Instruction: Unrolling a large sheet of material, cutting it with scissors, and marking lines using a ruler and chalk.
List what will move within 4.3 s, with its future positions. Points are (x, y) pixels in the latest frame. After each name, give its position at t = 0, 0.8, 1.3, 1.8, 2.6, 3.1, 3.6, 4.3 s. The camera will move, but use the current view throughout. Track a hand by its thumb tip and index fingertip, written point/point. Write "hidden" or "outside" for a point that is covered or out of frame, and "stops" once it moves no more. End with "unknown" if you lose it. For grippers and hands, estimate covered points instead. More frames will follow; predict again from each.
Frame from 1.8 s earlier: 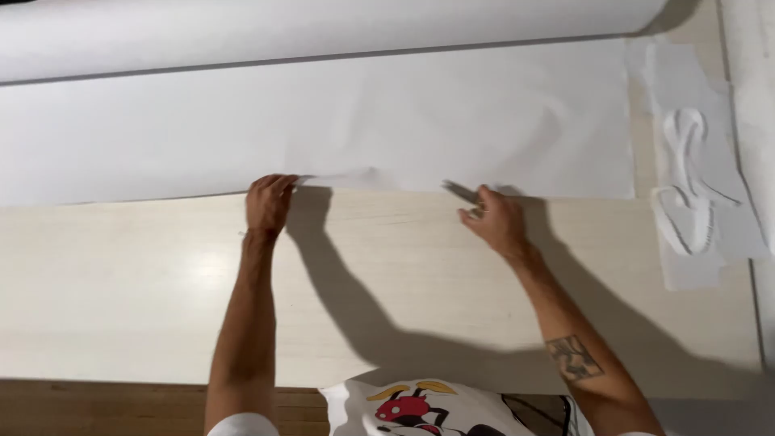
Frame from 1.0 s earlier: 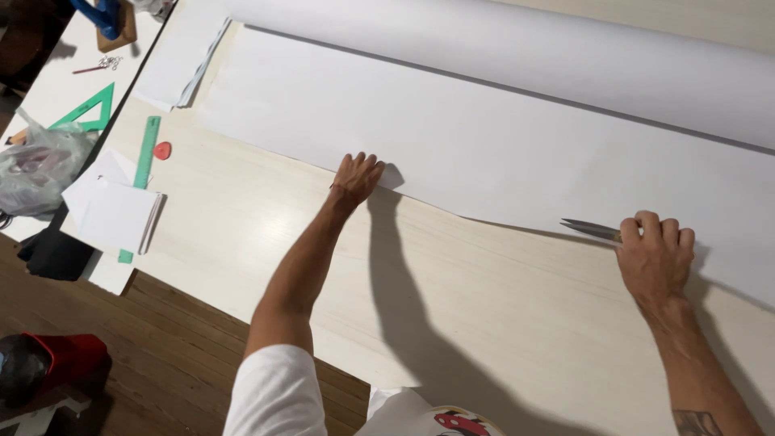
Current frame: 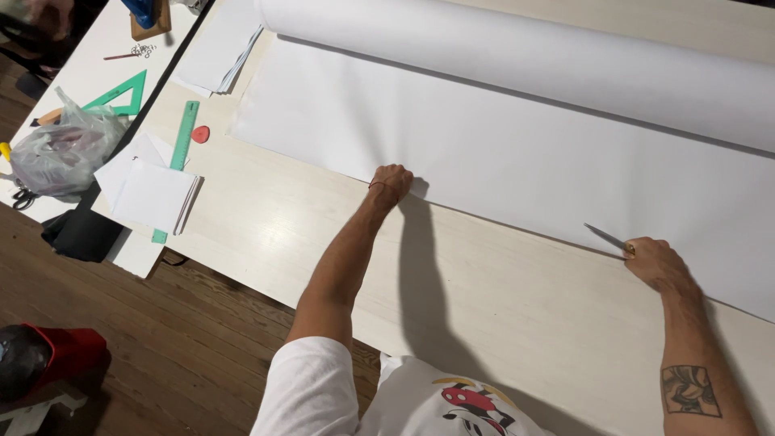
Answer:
large roll of white sheet material: (509, 127) (524, 169) (529, 178) (555, 234) (465, 219) (450, 214) (469, 219) (482, 180)
gold-handled scissors: (620, 245) (595, 280) (587, 295) (585, 385) (548, 352) (573, 324) (527, 321) (532, 325)
left hand: (399, 180)/(400, 187) (376, 210)/(376, 214) (360, 212)/(359, 219) (367, 241)/(367, 248) (338, 271)/(346, 270) (425, 232)/(422, 196) (483, 186)/(477, 141) (546, 123)/(540, 80)
right hand: (640, 262)/(634, 267) (602, 297)/(597, 297) (596, 313)/(592, 317) (589, 406)/(587, 410) (565, 369)/(560, 374) (552, 333)/(565, 336) (514, 330)/(523, 334) (519, 329)/(522, 335)

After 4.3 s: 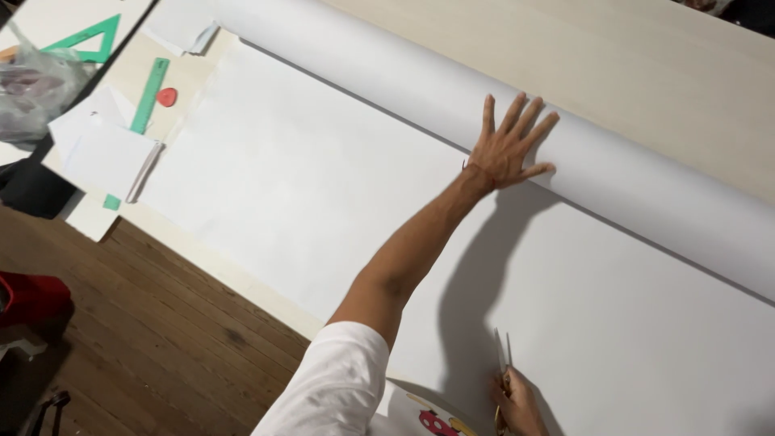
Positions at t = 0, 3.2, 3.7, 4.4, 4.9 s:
large roll of white sheet material: (472, 218) hidden hidden (506, 184) (506, 184)
gold-handled scissors: (504, 378) (473, 384) (466, 372) (522, 411) outside
right hand: (489, 381)/(492, 385) (453, 403)/(461, 405) (445, 389)/(453, 393) (504, 418)/(506, 415) outside

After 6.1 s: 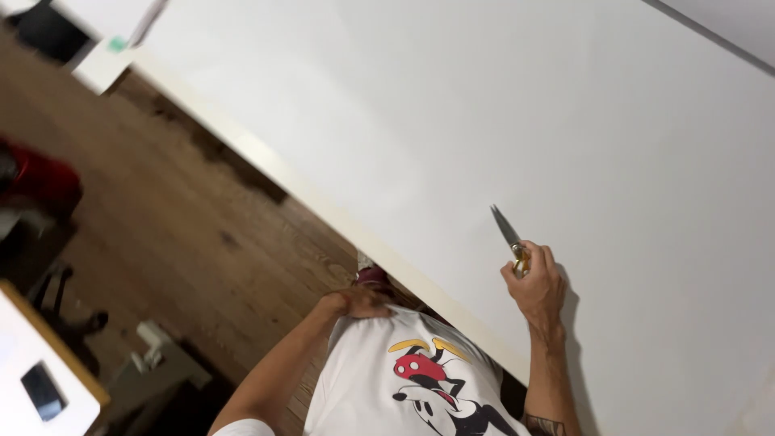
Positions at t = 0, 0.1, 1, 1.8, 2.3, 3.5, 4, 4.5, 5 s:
gold-handled scissors: (515, 246) (508, 228) (472, 195) (472, 195) (472, 195) (472, 195) hidden hidden hidden
green straight ruler: hidden hidden outside (142, 27) (315, 83) (353, 94) stops
blue tailor's chalk: hidden hidden hidden hidden hidden hidden (176, 13) (178, 16) (286, 81)
small stack of white square sheets: (127, 17) (127, 17) (127, 17) (127, 17) (127, 17) (127, 17) (118, 3) outside outside
left hand: (396, 315)/(398, 303) (374, 298)/(372, 289) (130, 52)/(125, 59) (122, 103)/(129, 91) (274, 160)/(275, 142) (173, 33)/(139, 3) (162, 30)/(155, 22) outside/(111, 1) (152, 14)/(143, 5)
right hand: (514, 264)/(523, 244) (506, 246)/(515, 226) (469, 219)/(476, 216) (420, 179)/(425, 177) (355, 173)/(357, 171) (309, 126)/(312, 123) (152, 24)/(160, 16) (162, 11)/(163, 0) (266, 69)/(270, 72)

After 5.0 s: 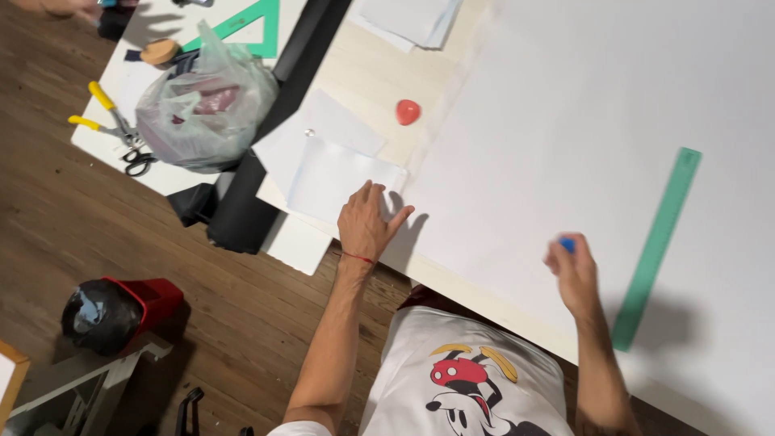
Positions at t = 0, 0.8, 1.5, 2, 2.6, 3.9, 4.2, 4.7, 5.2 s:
gold-handled scissors: hidden outside outside (605, 255) (625, 262) stops
green straight ruler: (655, 249) (656, 259) (691, 292) (722, 297) outside outside outside outside outside
blue tailor's chalk: (567, 245) outside outside (605, 251) outside outside outside outside outside
left hand: (414, 208)/(384, 191) (651, 328)/(650, 279) (700, 367)/(689, 311) (728, 402)/(719, 343) outside outside outside outside outside
right hand: (554, 243)/(552, 242) outside (772, 292)/outside (605, 272)/(624, 264) outside outside outside outside outside

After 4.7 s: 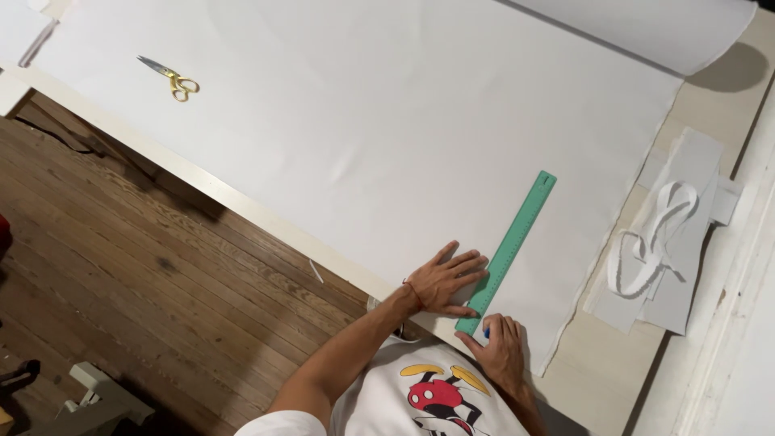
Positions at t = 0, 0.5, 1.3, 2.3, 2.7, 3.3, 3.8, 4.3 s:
green straight ruler: (506, 253) (506, 249) (509, 246) (505, 258) (510, 251) (517, 238) (518, 230) (519, 225)
blue tailor's chalk: (487, 332) (489, 329) (500, 333) (560, 370) (569, 374) (592, 282) (567, 178) (564, 175)
left hand: (475, 316)/(488, 270) (477, 314)/(489, 268) (476, 315)/(489, 274) (484, 296)/(510, 246) (492, 275)/(516, 227) (509, 245)/(535, 202) stops
right hand: (455, 333)/(487, 331) (459, 333)/(488, 329) (469, 333)/(497, 333) (560, 370)/(547, 374) (573, 376)/(566, 375) (585, 281)/(588, 278) (566, 175)/(566, 173) (565, 174)/(564, 170)

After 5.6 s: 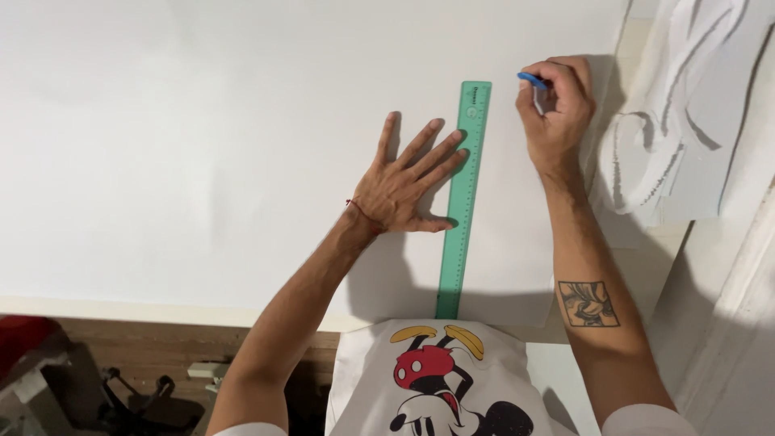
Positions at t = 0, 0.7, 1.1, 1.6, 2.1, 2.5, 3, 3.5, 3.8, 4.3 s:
blue tailor's chalk: (532, 80) (530, 83) (526, 77) (510, 74) (506, 75) (506, 76) (502, 75) stops
right hand: (526, 77)/(524, 74) (526, 81)/(524, 76) (522, 76)/(517, 71) (510, 73)/(503, 68) stops

